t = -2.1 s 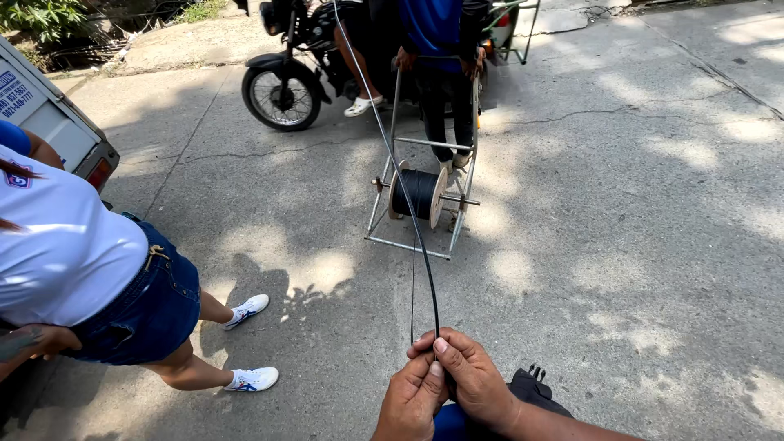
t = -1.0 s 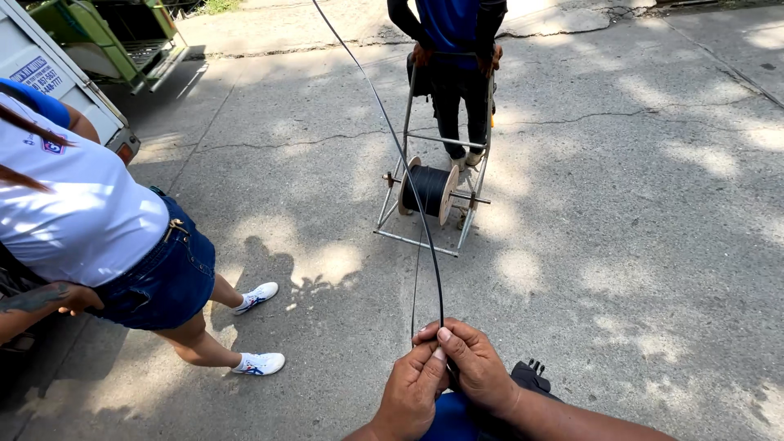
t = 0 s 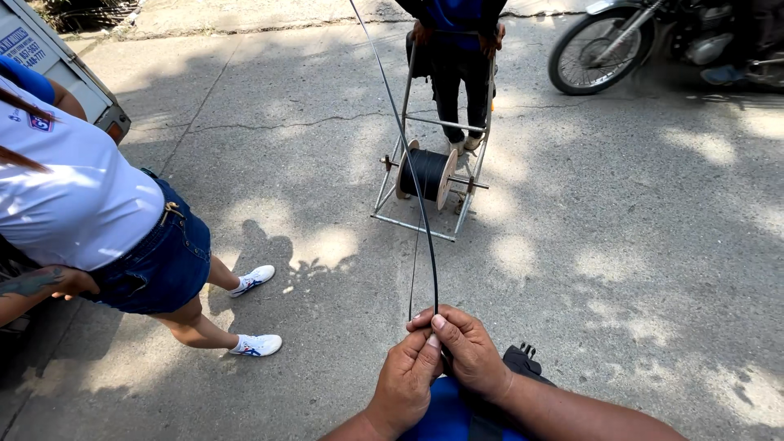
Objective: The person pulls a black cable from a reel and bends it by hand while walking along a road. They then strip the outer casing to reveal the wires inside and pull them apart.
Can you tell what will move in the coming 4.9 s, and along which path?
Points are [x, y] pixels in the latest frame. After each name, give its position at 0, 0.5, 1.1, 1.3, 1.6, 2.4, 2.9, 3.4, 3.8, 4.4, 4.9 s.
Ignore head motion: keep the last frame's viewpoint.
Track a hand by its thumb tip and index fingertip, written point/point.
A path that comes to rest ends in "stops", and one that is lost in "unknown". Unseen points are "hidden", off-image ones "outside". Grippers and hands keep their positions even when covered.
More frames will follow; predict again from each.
black cable: [432, 257] [438, 258] [434, 253] [439, 242] [475, 217] [470, 61] outside outside outside outside outside
left hand: [436, 339]/[450, 353] [442, 340]/[456, 357] [441, 336]/[460, 336] [450, 327]/[469, 328] [471, 295]/[478, 300] [471, 104]/[474, 108] [460, 30]/[463, 30] outside outside outside outside
right hand: [439, 320]/[417, 325] [444, 322]/[420, 328] [443, 318]/[421, 326] [451, 304]/[433, 321] [477, 277]/[461, 288] [470, 85]/[459, 99] [460, 5]/[455, 23] outside outside outside outside

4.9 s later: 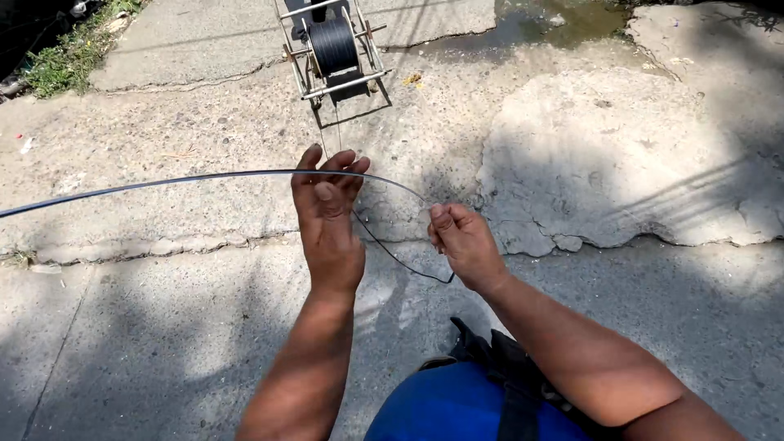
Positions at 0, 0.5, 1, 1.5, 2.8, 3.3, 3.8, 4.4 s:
black cable: [374, 178] outside outside outside outside outside outside outside
left hand: [321, 188]/[320, 150] outside outside outside unknown
right hand: [436, 205]/[433, 230] [363, 24]/[369, 44] outside outside outside outside outside outside

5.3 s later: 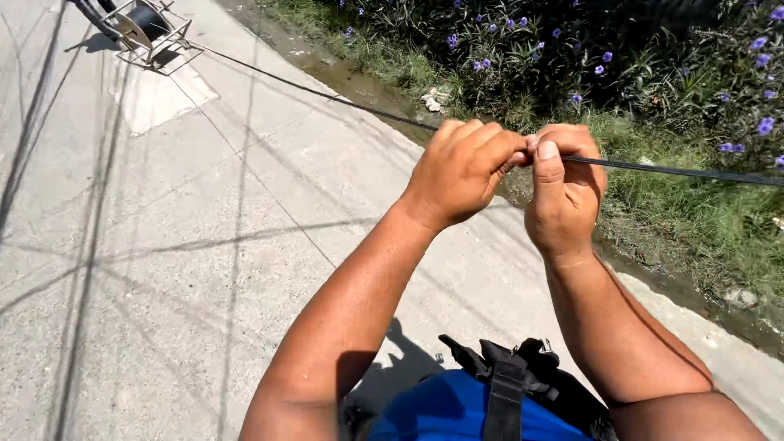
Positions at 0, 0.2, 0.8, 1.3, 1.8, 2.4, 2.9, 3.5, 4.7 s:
black cable: [588, 160] [436, 113] outside outside outside outside outside outside outside
left hand: [522, 159]/[517, 149] [430, 119]/[424, 112] outside outside outside outside outside outside outside
right hand: [553, 140]/[545, 149] [469, 105]/[463, 112] outside outside outside outside outside outside outside

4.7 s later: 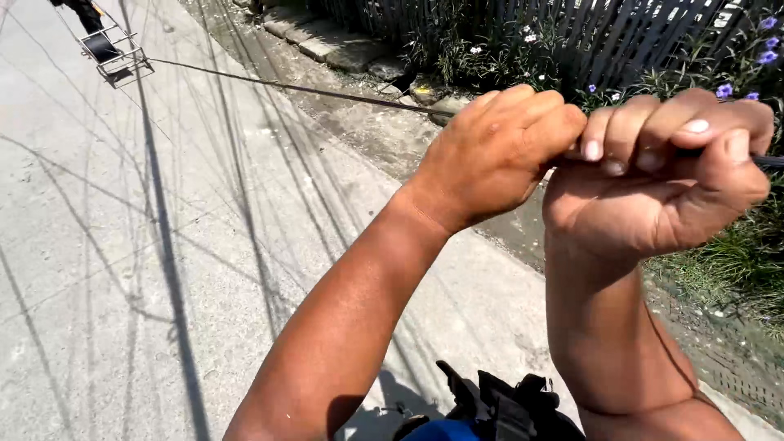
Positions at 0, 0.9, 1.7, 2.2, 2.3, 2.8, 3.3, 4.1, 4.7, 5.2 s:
black cable: [573, 151] outside outside outside outside outside outside outside outside outside
left hand: [559, 144]/[570, 135] outside outside outside outside outside outside outside outside outside
right hand: [709, 149]/[657, 157] outside outside outside outside outside outside outside outside outside

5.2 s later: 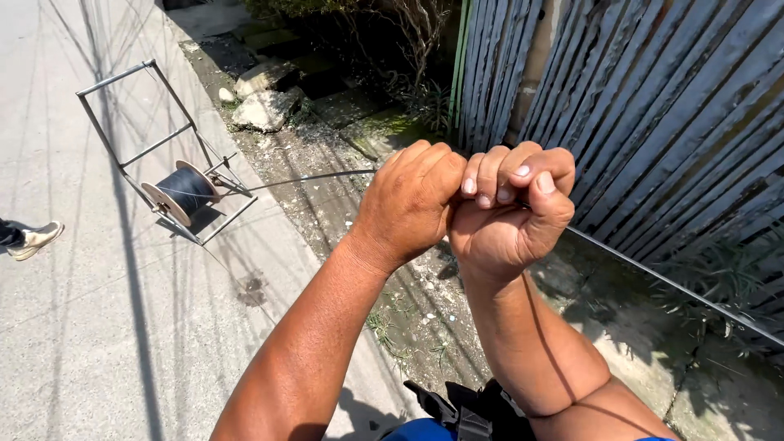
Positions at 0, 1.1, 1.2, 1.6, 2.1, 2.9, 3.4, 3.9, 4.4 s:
black cable: [368, 172] [284, 60] [281, 55] [266, 65] [265, 85] [293, 120] [288, 129] [289, 149] [287, 146]
left hand: [464, 184]/[453, 182] [293, 60]/[287, 55] [286, 64]/[280, 59] [246, 71]/[242, 64] [253, 84]/[253, 86] [263, 107]/[272, 118] [265, 119]/[270, 129] [266, 134]/[268, 145] [264, 131]/[265, 142]
right hand: [547, 172]/[520, 186] [309, 42]/[306, 53] [298, 45]/[297, 54] [250, 53]/[250, 59] [271, 79]/[269, 82] [292, 122]/[298, 124] [285, 126]/[290, 128] [288, 149]/[292, 152] [288, 148]/[292, 150]

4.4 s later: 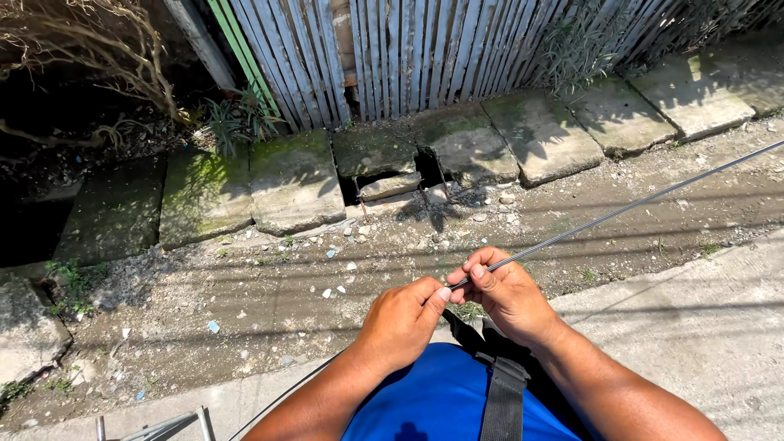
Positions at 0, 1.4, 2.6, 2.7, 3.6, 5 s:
black cable: [499, 265] [532, 171] [533, 193] [531, 198] [519, 229] [529, 245]
left hand: [446, 291]/[443, 302] [295, 264]/[300, 256] unknown
right hand: [480, 268]/[467, 267] [545, 176]/[524, 171] [448, 242]/[440, 235] [452, 242]/[445, 234] [434, 280]/[431, 269] [448, 302]/[447, 287]

